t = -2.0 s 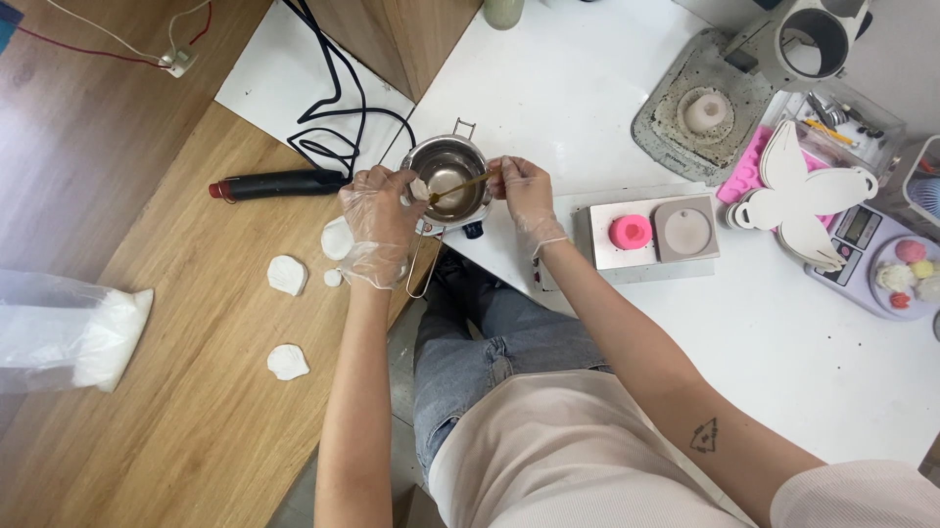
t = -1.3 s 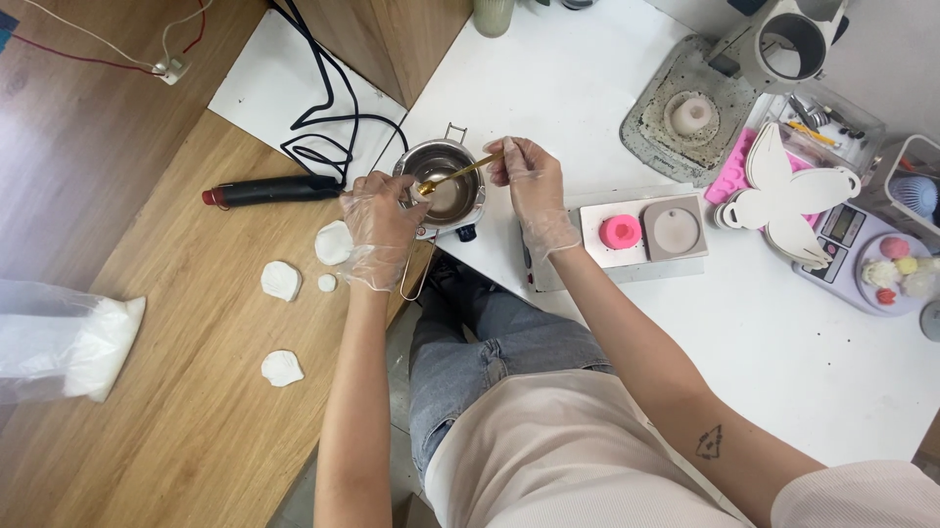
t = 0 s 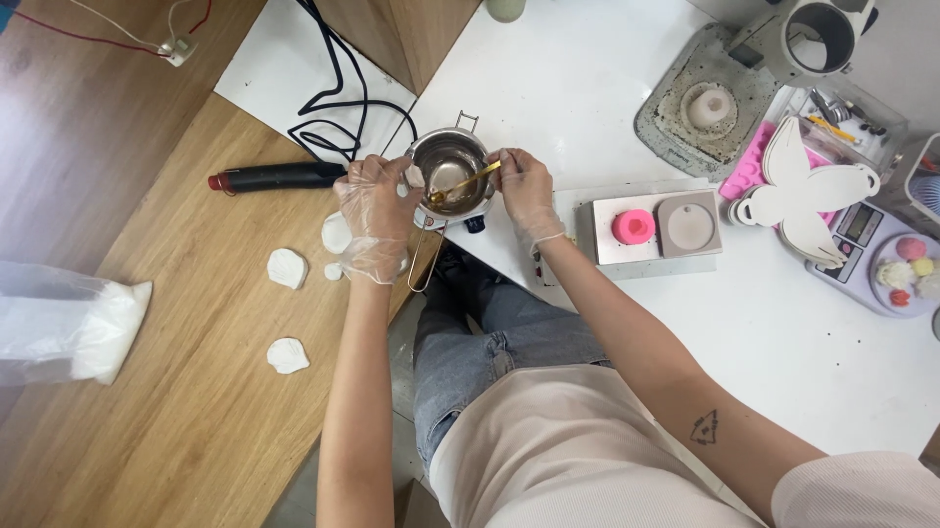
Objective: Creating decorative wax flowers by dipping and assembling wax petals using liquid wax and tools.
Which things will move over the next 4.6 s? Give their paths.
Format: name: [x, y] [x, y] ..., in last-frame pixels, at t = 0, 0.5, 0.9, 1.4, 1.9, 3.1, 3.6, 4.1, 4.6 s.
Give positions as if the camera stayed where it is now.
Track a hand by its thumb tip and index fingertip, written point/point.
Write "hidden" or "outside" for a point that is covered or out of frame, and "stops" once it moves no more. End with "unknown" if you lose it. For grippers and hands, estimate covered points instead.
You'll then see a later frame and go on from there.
gold spoon: [464, 182] [484, 163] [479, 162] [470, 152] [480, 159] [499, 169] [498, 178] [500, 183] [495, 185]
small white wax disc: [414, 176] [414, 183] [428, 180] [431, 178] [429, 176] [429, 158] [441, 171] [495, 233] [555, 291]
left hand: [419, 194]/[411, 163] [423, 199]/[408, 174] [440, 196]/[421, 170] [442, 194]/[425, 169] [437, 195]/[423, 166] [448, 177]/[430, 141] [484, 194]/[441, 141] [538, 252]/[475, 205] [584, 330]/[561, 264]
right hand: [503, 153]/[489, 160] [537, 133]/[517, 143] [530, 128]/[510, 139] [518, 126]/[500, 131] [513, 137]/[502, 139] [537, 170]/[525, 163] [535, 180]/[523, 172] [532, 183]/[520, 177] [529, 184]/[519, 179]

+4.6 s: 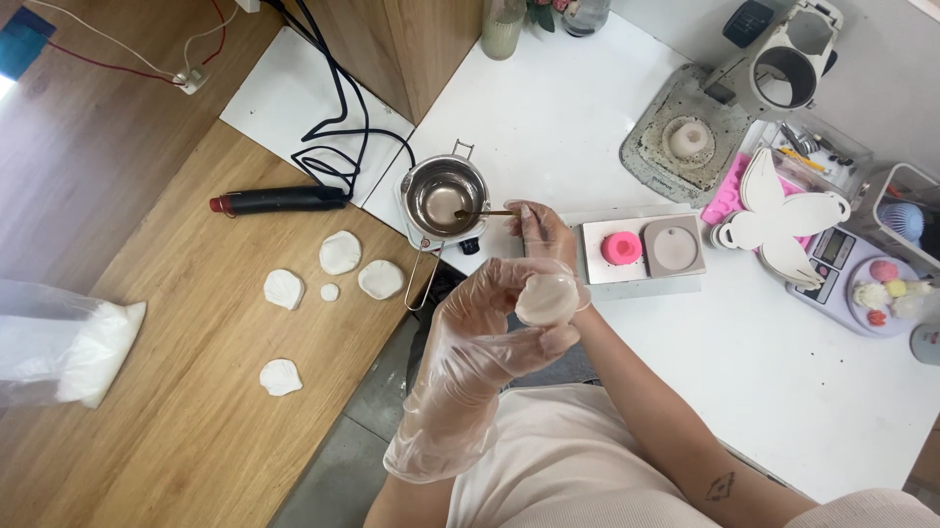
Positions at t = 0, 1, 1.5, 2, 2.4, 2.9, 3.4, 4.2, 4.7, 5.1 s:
gold spoon: [489, 213] [490, 216] [485, 215] [474, 229] [470, 238] [459, 231] stops
small white wax disc: [546, 299] [571, 394] [527, 352] [295, 346] [325, 335] [319, 324] stops
small white wax disc: [329, 292] [329, 292] [329, 292] [329, 292] [329, 292] [329, 292] [327, 295] [337, 289] [351, 302] [376, 299]
left hand: [574, 334]/[552, 275] [594, 452]/[583, 360] [556, 400]/[536, 318] [310, 351]/[281, 342] [338, 340]/[313, 335] [328, 342]/[300, 344] [323, 297]/[313, 294] [302, 309]/[322, 271] [323, 312]/[350, 285] [343, 305]/[356, 276]
right hand: [521, 212]/[511, 208] [522, 214]/[511, 209] [519, 214]/[507, 209] [507, 224]/[494, 222] [509, 228]/[496, 227] [502, 223]/[489, 222] [514, 217]/[501, 215] [513, 217]/[500, 216] [512, 223]/[498, 220] [507, 223]/[493, 220]

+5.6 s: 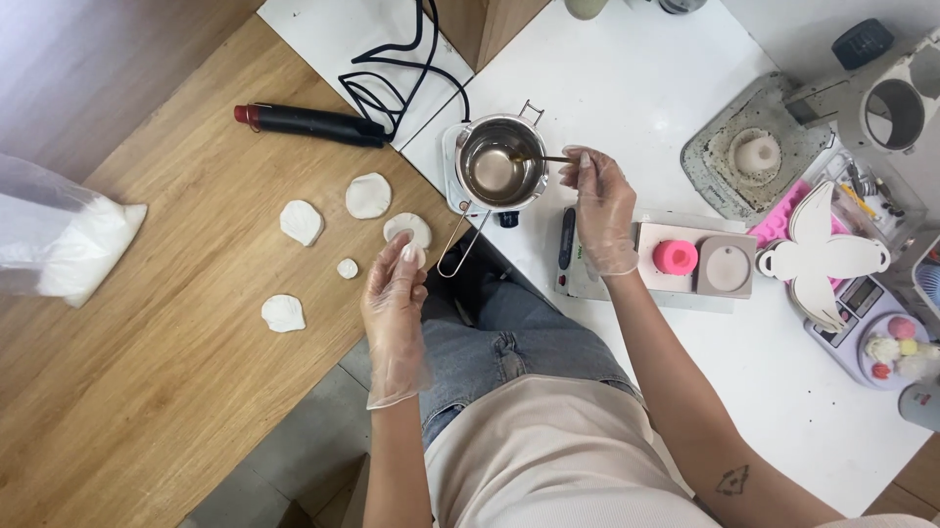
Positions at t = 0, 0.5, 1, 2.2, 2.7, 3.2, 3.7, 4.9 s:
gold spoon: [546, 158] [541, 158] [527, 167] [521, 169] [521, 169] [521, 169] [525, 163] [539, 152]
small white wax disc: [416, 257] [445, 251] [467, 273] [492, 255] [498, 253] [492, 229] [462, 187] [478, 169]
left hand: [413, 254]/[408, 238] [456, 259]/[443, 234] [482, 287]/[468, 255] [499, 277]/[482, 245] [511, 274]/[497, 233] [503, 244]/[489, 213] [478, 202]/[459, 170] [487, 187]/[476, 153]
right hand: [584, 161]/[568, 154] [579, 158]/[564, 151] [568, 162]/[553, 160] [506, 247]/[490, 241] [510, 245]/[484, 236] [527, 205]/[515, 199] [556, 149]/[568, 147] [598, 128]/[577, 138]

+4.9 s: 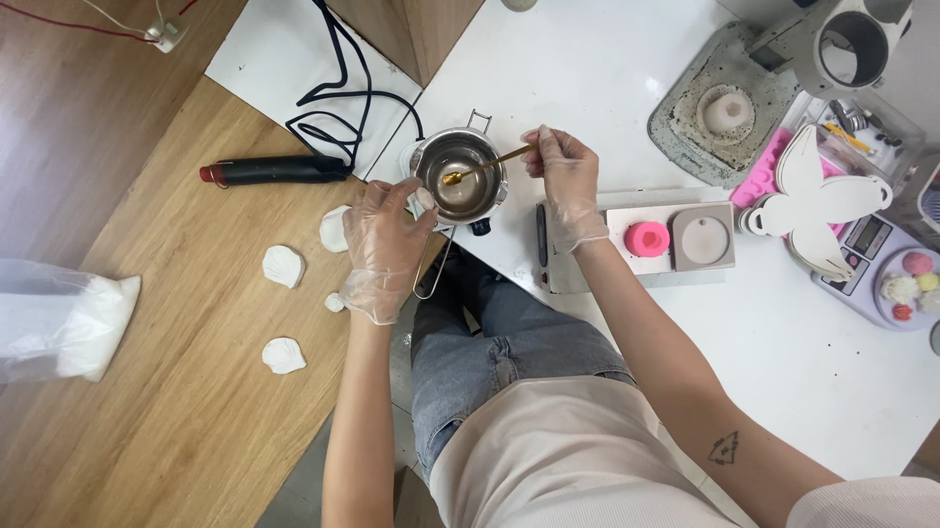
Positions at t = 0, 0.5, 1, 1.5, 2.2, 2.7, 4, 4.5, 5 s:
small white wax disc: [425, 198] [436, 187] [438, 186] [441, 187] [439, 187] [435, 184] [426, 190] [433, 189] [434, 191]
left hand: [436, 215]/[418, 183] [445, 203]/[430, 174] stops
right hand: [544, 128]/[526, 140] [542, 113]/[524, 127] [538, 111]/[521, 127] [533, 108]/[517, 123] [531, 112]/[515, 125] [530, 117]/[514, 128] [528, 138]/[513, 148] [539, 118]/[521, 133] [532, 118]/[514, 130]

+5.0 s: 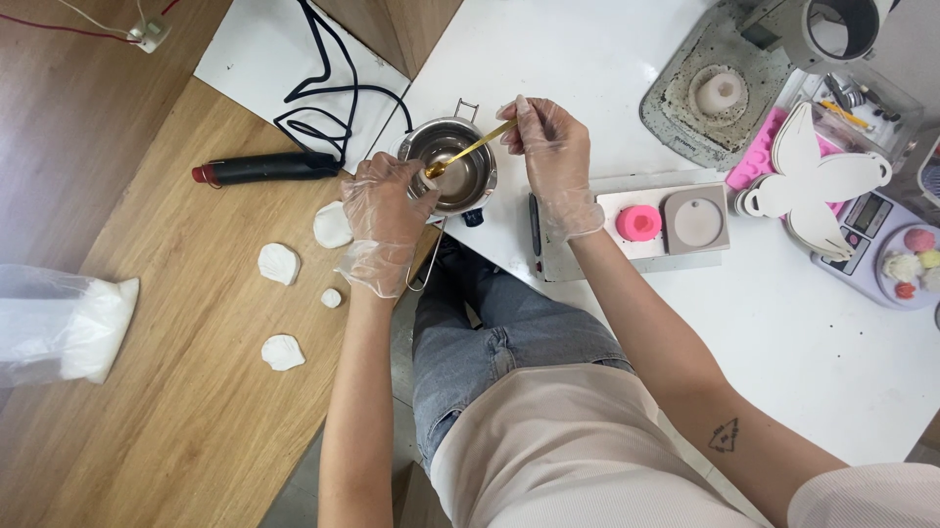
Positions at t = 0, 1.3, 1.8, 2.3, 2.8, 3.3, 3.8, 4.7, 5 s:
right hand: [520, 103]/[504, 116] [515, 105]/[503, 114] [511, 106]/[498, 115] [506, 124]/[498, 117] [509, 127]/[497, 138] [538, 101]/[520, 118] [525, 100]/[511, 112] [517, 110]/[504, 115] [514, 112]/[503, 119]

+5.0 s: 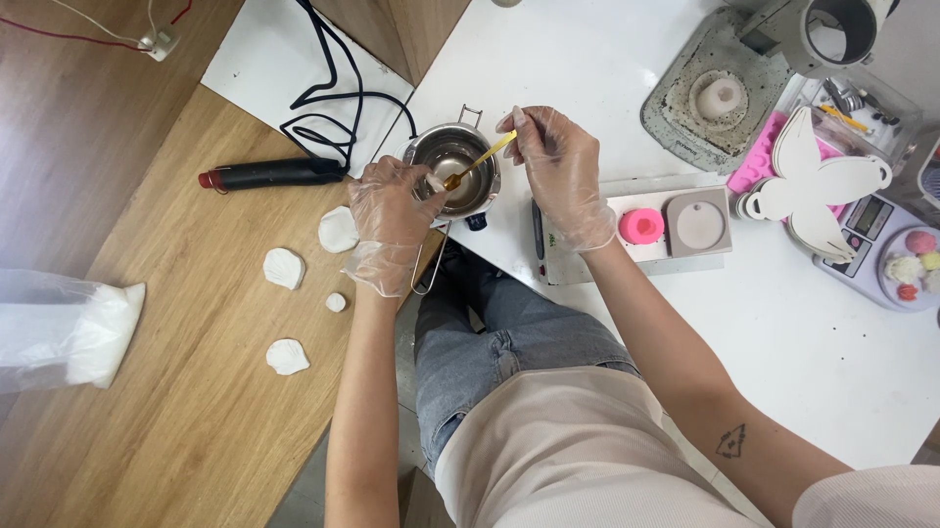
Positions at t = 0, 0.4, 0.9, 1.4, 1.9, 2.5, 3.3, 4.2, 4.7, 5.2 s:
gold spoon: [483, 157] [483, 158] [492, 151] [478, 173] [483, 155] [479, 157] [481, 163] [474, 174] [475, 152] [479, 157]
right hand: [515, 116]/[504, 123] [513, 120]/[502, 124] [509, 134]/[505, 135] [514, 141]/[500, 151] [532, 115]/[516, 127] [522, 117]/[508, 125] [519, 127]/[509, 131] [516, 139]/[503, 149] [527, 113]/[510, 124] [519, 118]/[507, 128]

